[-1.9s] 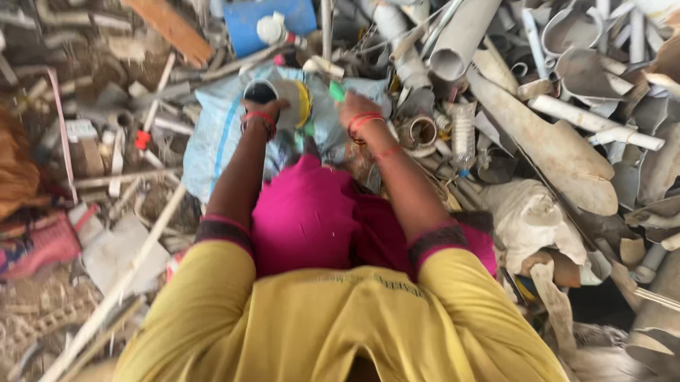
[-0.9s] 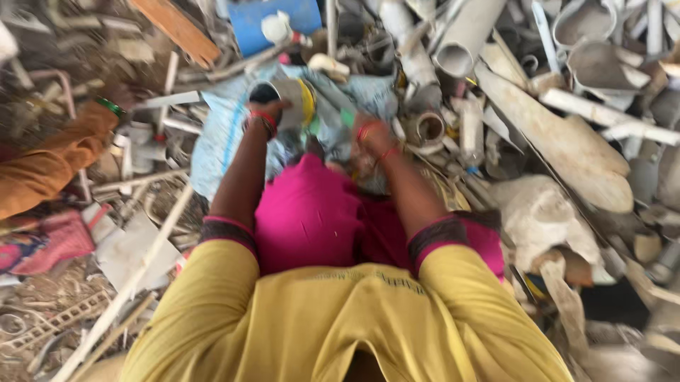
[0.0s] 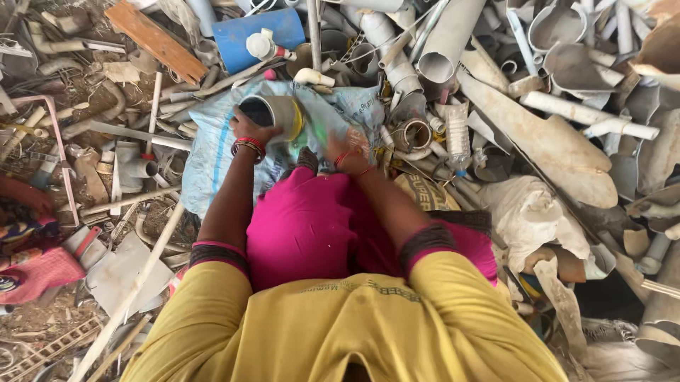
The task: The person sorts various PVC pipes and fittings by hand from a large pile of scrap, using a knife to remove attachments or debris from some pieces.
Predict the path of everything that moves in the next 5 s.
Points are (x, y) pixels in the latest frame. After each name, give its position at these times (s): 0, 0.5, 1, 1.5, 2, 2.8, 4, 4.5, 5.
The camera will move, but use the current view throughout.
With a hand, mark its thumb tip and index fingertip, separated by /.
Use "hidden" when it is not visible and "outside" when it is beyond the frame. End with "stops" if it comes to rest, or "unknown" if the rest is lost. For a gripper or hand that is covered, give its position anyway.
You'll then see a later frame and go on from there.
green-handled knife: (317, 129) (313, 132) (385, 57) (329, 95) (310, 121) (326, 52) (313, 130) (319, 135) (481, 99)
short wide grey pipe with yellow band: (271, 116) (273, 119) (279, 119) (277, 116) (277, 118) (277, 120) (271, 122) (275, 121) (237, 83)
left hand: (281, 129)/(232, 103) (282, 136)/(233, 108) (282, 146)/(243, 100) (280, 145)/(242, 98) (283, 143)/(243, 93) (282, 149)/(244, 100) (277, 146)/(237, 96) (279, 143)/(234, 97) (238, 101)/(240, 97)
right hand: (330, 127)/(342, 107) (324, 111)/(335, 100) (349, 83)/(356, 74) (327, 115)/(341, 99) (319, 132)/(333, 115) (325, 91)/(340, 80) (320, 153)/(332, 148) (324, 156)/(334, 147) (479, 108)/(466, 116)

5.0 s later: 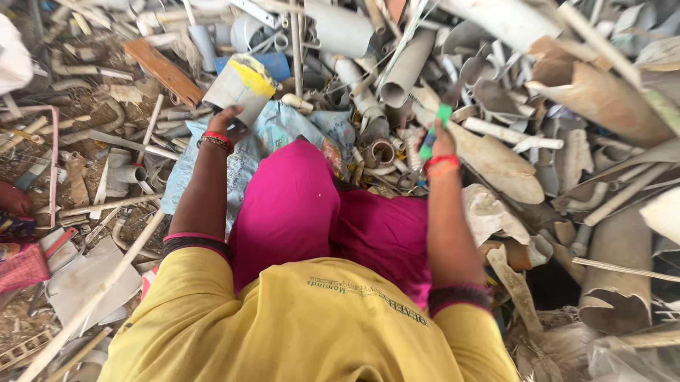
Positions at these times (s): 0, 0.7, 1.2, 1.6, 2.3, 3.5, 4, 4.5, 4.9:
green-handled knife: (441, 110) (469, 124) (459, 121) (485, 138) (536, 136) (451, 177) (389, 176) (416, 159) (401, 155)
short wide grey pipe with yellow band: (240, 90) (257, 47) (162, 132) (99, 296) hidden hidden hidden hidden hidden
left hand: (240, 104)/(241, 104) (263, 85)/(229, 49) (200, 144)/(97, 131) (154, 209)/(109, 217) (294, 101)/(296, 96) unknown
right hand: (440, 117)/(430, 126) (450, 137)/(442, 145) (445, 131)/(435, 143) (474, 133)/(465, 142) (506, 155)/(509, 156) (457, 192)/(464, 185) (406, 195)/(405, 182) (430, 174)/(434, 164) (409, 171)/(414, 162)

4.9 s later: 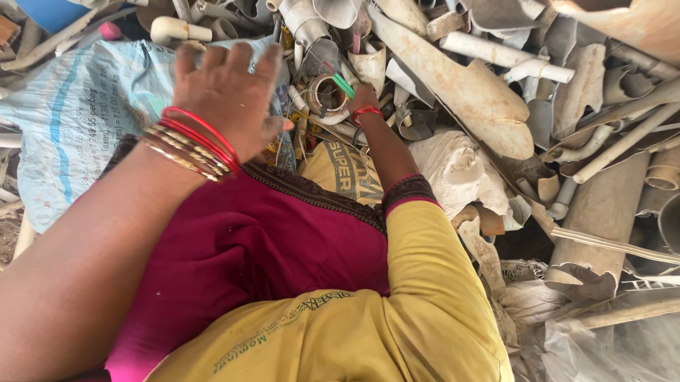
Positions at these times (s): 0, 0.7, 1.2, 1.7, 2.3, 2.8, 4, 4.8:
green-handled knife: (336, 76) (454, 36) (442, 52) (431, 77) (384, 54) (495, 36) (418, 63) (496, 67)
white pipe with elbow fitting: hidden (377, 8) (339, 50) (324, 18) outside outside outside (372, 138)
left hand: (286, 126)/(274, 41) (326, 55)/(297, 45) outside outside outside (303, 11)/outside outside (332, 96)/(336, 74)
right hand: (348, 100)/(353, 85) (402, 96)/(407, 90) (394, 123)/(394, 107) (406, 104)/(409, 95) (390, 96)/(407, 82) (436, 69)/(433, 68) (428, 88)/(400, 75) (426, 100)/(427, 79)

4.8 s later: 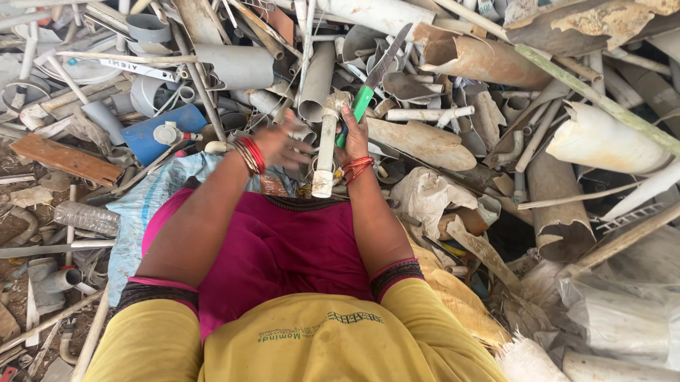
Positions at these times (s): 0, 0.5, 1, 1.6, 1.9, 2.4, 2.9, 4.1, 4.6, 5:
green-handled knife: (372, 83) (344, 97) (291, 97) (300, 99) (327, 108) (345, 89) (382, 98) (370, 104) (368, 116) (384, 117)
white pipe with elbow fitting: (327, 143) (278, 97) (280, 104) (281, 110) (293, 114) (295, 116) (316, 124) (279, 102) (325, 114) (331, 121)
left hand: (297, 125)/(301, 123) (285, 110)/(271, 109) (287, 119)/(267, 113) (288, 123)/(267, 116) (294, 128)/(277, 119) (297, 133)/(280, 117) (314, 137)/(304, 121) (287, 113)/(283, 104) (326, 130)/(323, 121) (345, 135)/(338, 124)
right hand: (344, 108)/(346, 104) (336, 114)/(346, 98) (314, 123)/(316, 101) (317, 126)/(321, 103) (332, 122)/(339, 107) (326, 118)/(340, 109) (353, 117)/(359, 108) (357, 127)/(368, 117) (374, 132)/(383, 123) (371, 139)/(377, 143)

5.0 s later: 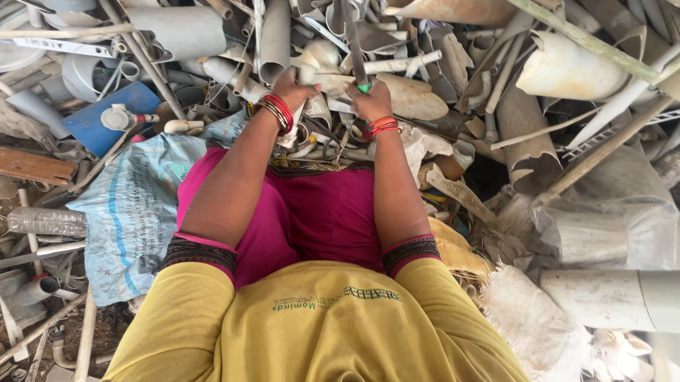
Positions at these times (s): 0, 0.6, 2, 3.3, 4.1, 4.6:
green-handled knife: (358, 66) (342, 52) (343, 53) (343, 43) (345, 44) (330, 47)
white pipe with elbow fitting: (306, 76) (286, 65) (291, 74) (308, 101) (300, 97) (301, 103)
left hand: (323, 89)/(313, 79) (313, 81)/(299, 63) (312, 74)/(305, 67) (315, 66)/(320, 97) (302, 68)/(310, 87) (308, 62)/(318, 90)
right hand: (348, 90)/(355, 94) (333, 66)/(341, 61) (324, 76)/(332, 64) (323, 55)/(349, 47) (322, 65)/(350, 52) (317, 62)/(343, 51)

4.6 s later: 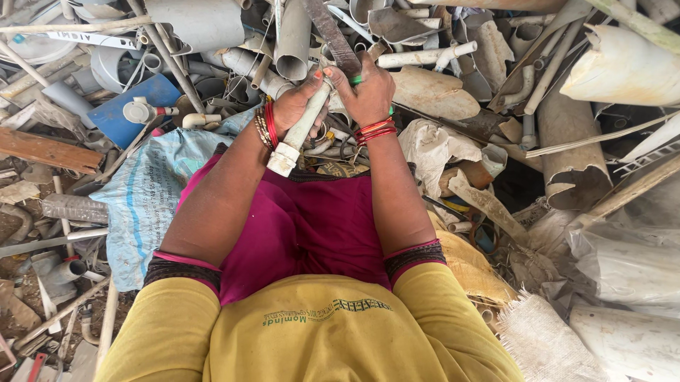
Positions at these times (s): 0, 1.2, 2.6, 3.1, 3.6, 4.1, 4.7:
green-handled knife: (342, 53) (347, 56) (364, 59) (346, 66) (379, 58) (388, 54) (376, 65)
white pipe with elbow fitting: (308, 117) (308, 118) (309, 104) (316, 110) (320, 116) (299, 91) (305, 88)
left hand: (316, 72)/(328, 101) (317, 82)/(322, 112) (306, 70)/(324, 93) (320, 76)/(333, 100) (331, 89)/(334, 101) (327, 94)/(309, 71) (308, 65)/(293, 66)
right hand: (326, 72)/(358, 56) (327, 71)/(359, 54) (333, 71)/(346, 59) (346, 66)/(356, 56) (384, 53)/(367, 61) (354, 69)/(367, 58) (334, 78)/(346, 71)

